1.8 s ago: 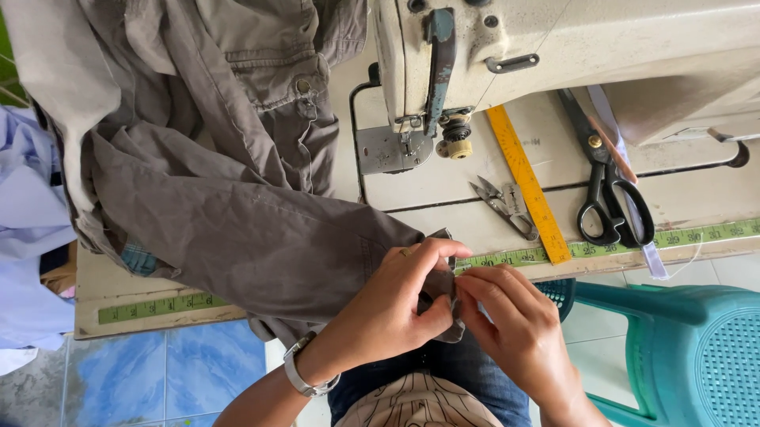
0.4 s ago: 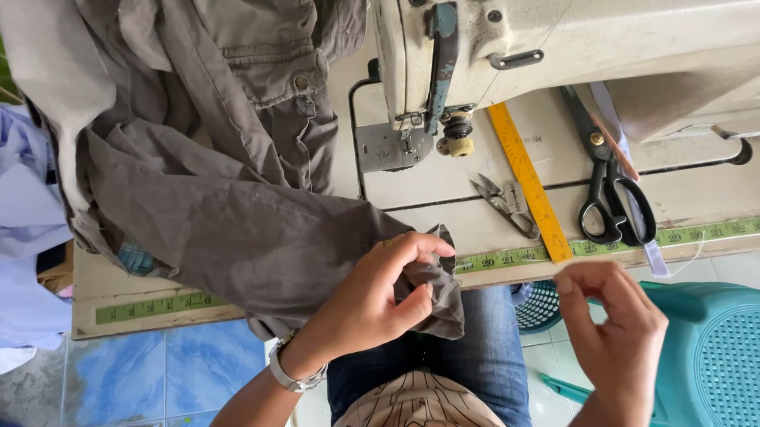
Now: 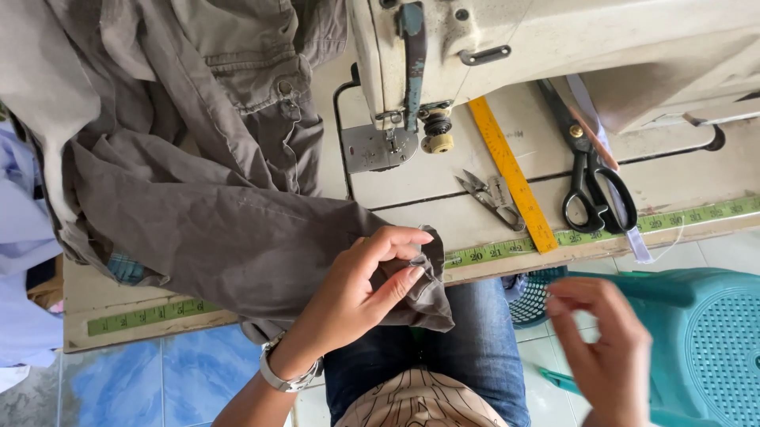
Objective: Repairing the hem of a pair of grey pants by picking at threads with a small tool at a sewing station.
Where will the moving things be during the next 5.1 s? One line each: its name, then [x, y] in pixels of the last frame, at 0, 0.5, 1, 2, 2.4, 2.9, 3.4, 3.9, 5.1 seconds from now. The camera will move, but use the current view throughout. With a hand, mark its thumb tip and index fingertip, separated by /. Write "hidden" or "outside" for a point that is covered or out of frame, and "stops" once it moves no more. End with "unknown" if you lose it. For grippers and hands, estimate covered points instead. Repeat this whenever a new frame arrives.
grey pants: [226, 216] [208, 225] [217, 223] [229, 214] [226, 215] [225, 220] [221, 219] stops
left hand: [417, 274]/[426, 242] [376, 297]/[390, 270] [408, 313]/[422, 278] [422, 293]/[417, 290] [431, 291]/[422, 290] [434, 289]/[399, 296] [441, 284]/[425, 280] [434, 278]/[417, 281] [416, 259]/[404, 278]
right hand: [548, 301]/[548, 292] [439, 294]/[440, 303] [431, 285]/[433, 297] [440, 269]/[438, 272] [449, 289]/[446, 277] [453, 287]/[451, 281] [472, 277]/[468, 286] [455, 271]/[450, 269] [426, 261]/[425, 255]

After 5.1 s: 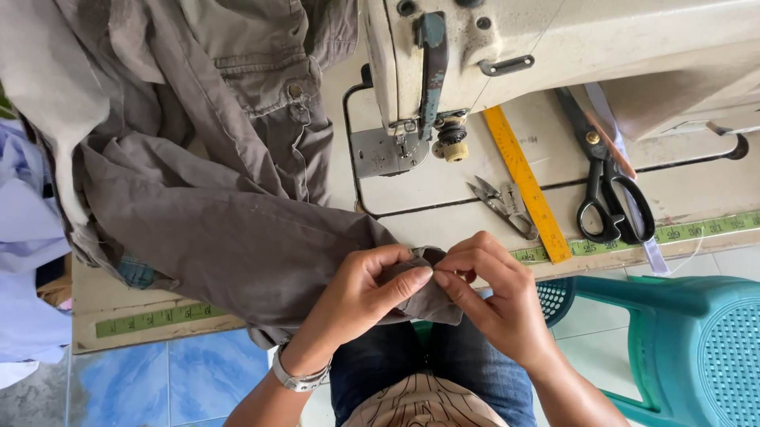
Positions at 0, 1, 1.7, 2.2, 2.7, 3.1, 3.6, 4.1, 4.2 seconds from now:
left hand: [429, 274]/[416, 292] [430, 274]/[413, 298] [430, 275]/[408, 297] [395, 254]/[364, 290] [397, 263]/[366, 299] [419, 274]/[417, 279] [403, 267]/[404, 249] [386, 274]/[393, 276] [388, 279]/[392, 280]
right hand: [440, 276]/[439, 270] [449, 277]/[449, 272] [455, 275]/[459, 275] [571, 260]/[575, 280] [450, 290]/[438, 272] [438, 311]/[423, 298] [515, 290]/[484, 251] [515, 294]/[487, 259] [517, 296]/[488, 261]

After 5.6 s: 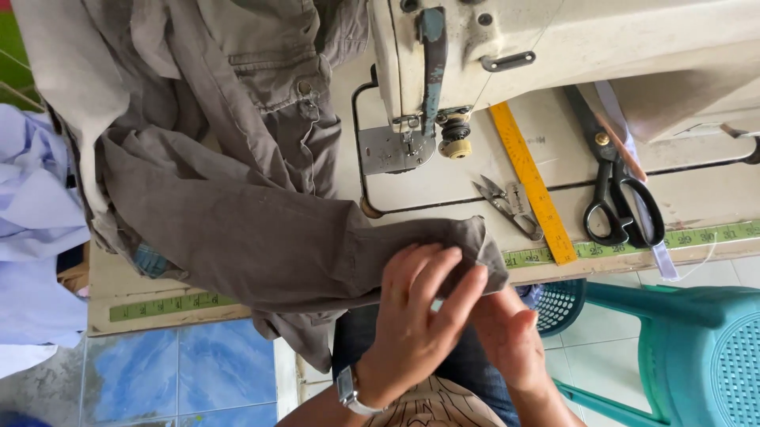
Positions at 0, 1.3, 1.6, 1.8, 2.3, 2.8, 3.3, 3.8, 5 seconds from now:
grey pants: [243, 213] [234, 215] [237, 214] [238, 214] [239, 216] [240, 220] [242, 222] [241, 222] [217, 189]
left hand: [470, 289]/[475, 273] [428, 292]/[425, 261] [423, 285]/[429, 270] [419, 280]/[420, 285] [424, 286]/[425, 289] [434, 301]/[433, 301] [441, 306]/[445, 304] [445, 313]/[445, 306] [234, 237]/[243, 242]
right hand: [527, 313]/[465, 246] [444, 278]/[442, 279] [450, 280]/[448, 284] [446, 280]/[445, 283] [453, 277]/[460, 272] [457, 302]/[459, 308] [470, 297]/[463, 306] [463, 308]/[461, 316] [515, 207]/[520, 186]

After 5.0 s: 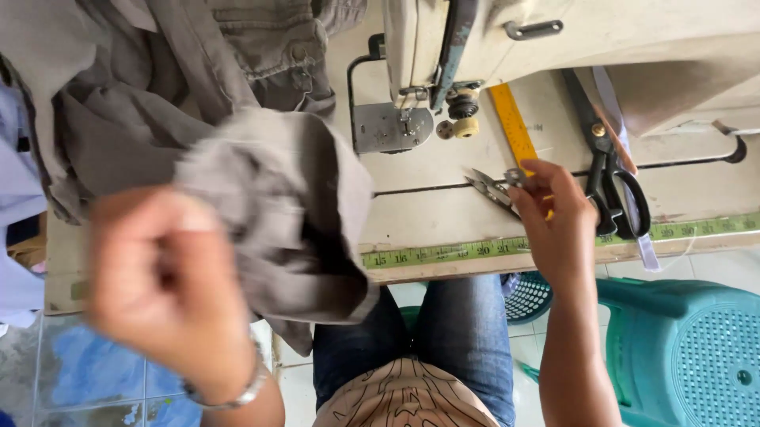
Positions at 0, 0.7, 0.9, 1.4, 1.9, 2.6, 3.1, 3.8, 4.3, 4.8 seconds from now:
grey pants: [208, 148] [255, 183] [252, 185] [252, 189] [246, 189] [228, 201] [233, 200] [243, 195] [247, 200] [233, 197]
small metal razor blade: [518, 179] [506, 285] [501, 291] [492, 291] [480, 290] [466, 301] [461, 301] [490, 309] [469, 302] [466, 310]
left hand: [225, 205]/[236, 210] [474, 283]/[474, 279] [472, 287]/[471, 291] [458, 291]/[460, 291] [455, 294]/[455, 295] [446, 306]/[445, 307] [440, 311]/[441, 306] [461, 301]/[459, 302] [458, 302]/[459, 300] [453, 303]/[447, 309]
right hand: [516, 192]/[523, 171] [506, 294]/[496, 302] [500, 301]/[489, 305] [490, 298]/[485, 307] [477, 302]/[482, 309] [472, 305]/[475, 311] [467, 310]/[473, 310] [496, 308]/[501, 314] [480, 301]/[479, 292] [481, 300]/[480, 299]

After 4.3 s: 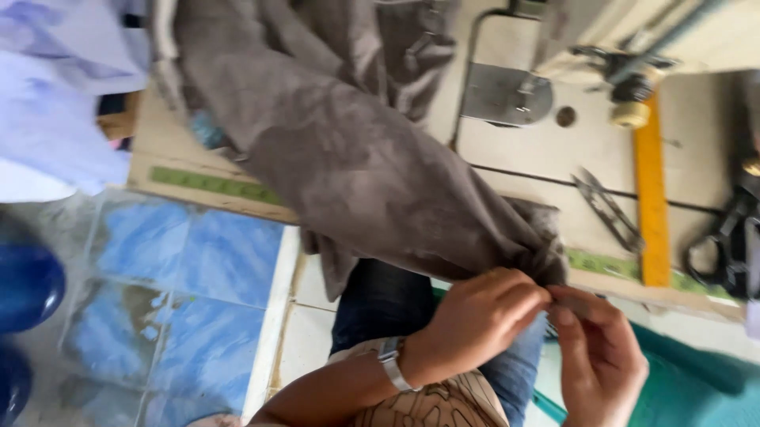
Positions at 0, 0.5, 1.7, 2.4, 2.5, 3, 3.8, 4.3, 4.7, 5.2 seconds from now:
grey pants: [350, 130] [338, 123] [371, 116] [366, 117] stops
small metal razor blade: [566, 307] [565, 310] [566, 318] [566, 328] [566, 328] [556, 326] [559, 335] [551, 332] [562, 332] [553, 330]
left hand: [542, 303]/[545, 302] [540, 303]/[530, 307] [563, 312]/[558, 309] [556, 324]/[555, 316] [556, 324]/[555, 316] [548, 317]/[549, 314] [543, 331]/[540, 324] [543, 330]/[539, 325] [537, 316]/[538, 318] [544, 323]/[543, 320]
right hand: [563, 310]/[563, 300] [563, 309]/[562, 308] [564, 316]/[570, 335] [562, 328]/[567, 348] [562, 328]/[568, 348] [550, 327]/[557, 345] [555, 334]/[559, 352] [547, 333]/[554, 353] [560, 337]/[569, 357] [546, 333]/[552, 347]

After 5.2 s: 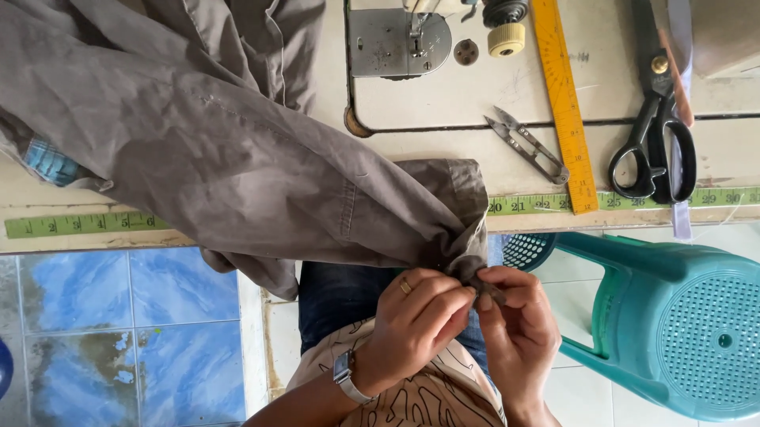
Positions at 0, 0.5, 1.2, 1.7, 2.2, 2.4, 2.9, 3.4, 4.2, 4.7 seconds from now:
small metal razor blade: [490, 293] [483, 292] [487, 289] [481, 292] [480, 291] [478, 293] [480, 296] [478, 298] [473, 303] [484, 299]
left hand: [473, 295]/[472, 291] [467, 292]/[459, 288] [463, 284]/[464, 286] [464, 290]/[463, 294] [463, 292]/[462, 293] [463, 291]/[460, 295] [461, 298]/[460, 296] [459, 298]/[458, 297] [454, 305]/[453, 300] [442, 293]/[441, 297]
right hand: [484, 297]/[493, 310] [478, 295]/[490, 313] [482, 294]/[493, 308] [475, 295]/[483, 307] [475, 295]/[483, 307] [473, 297]/[482, 313] [473, 299]/[482, 310] [471, 302]/[480, 316] [466, 306]/[476, 317] [482, 309]/[485, 315]

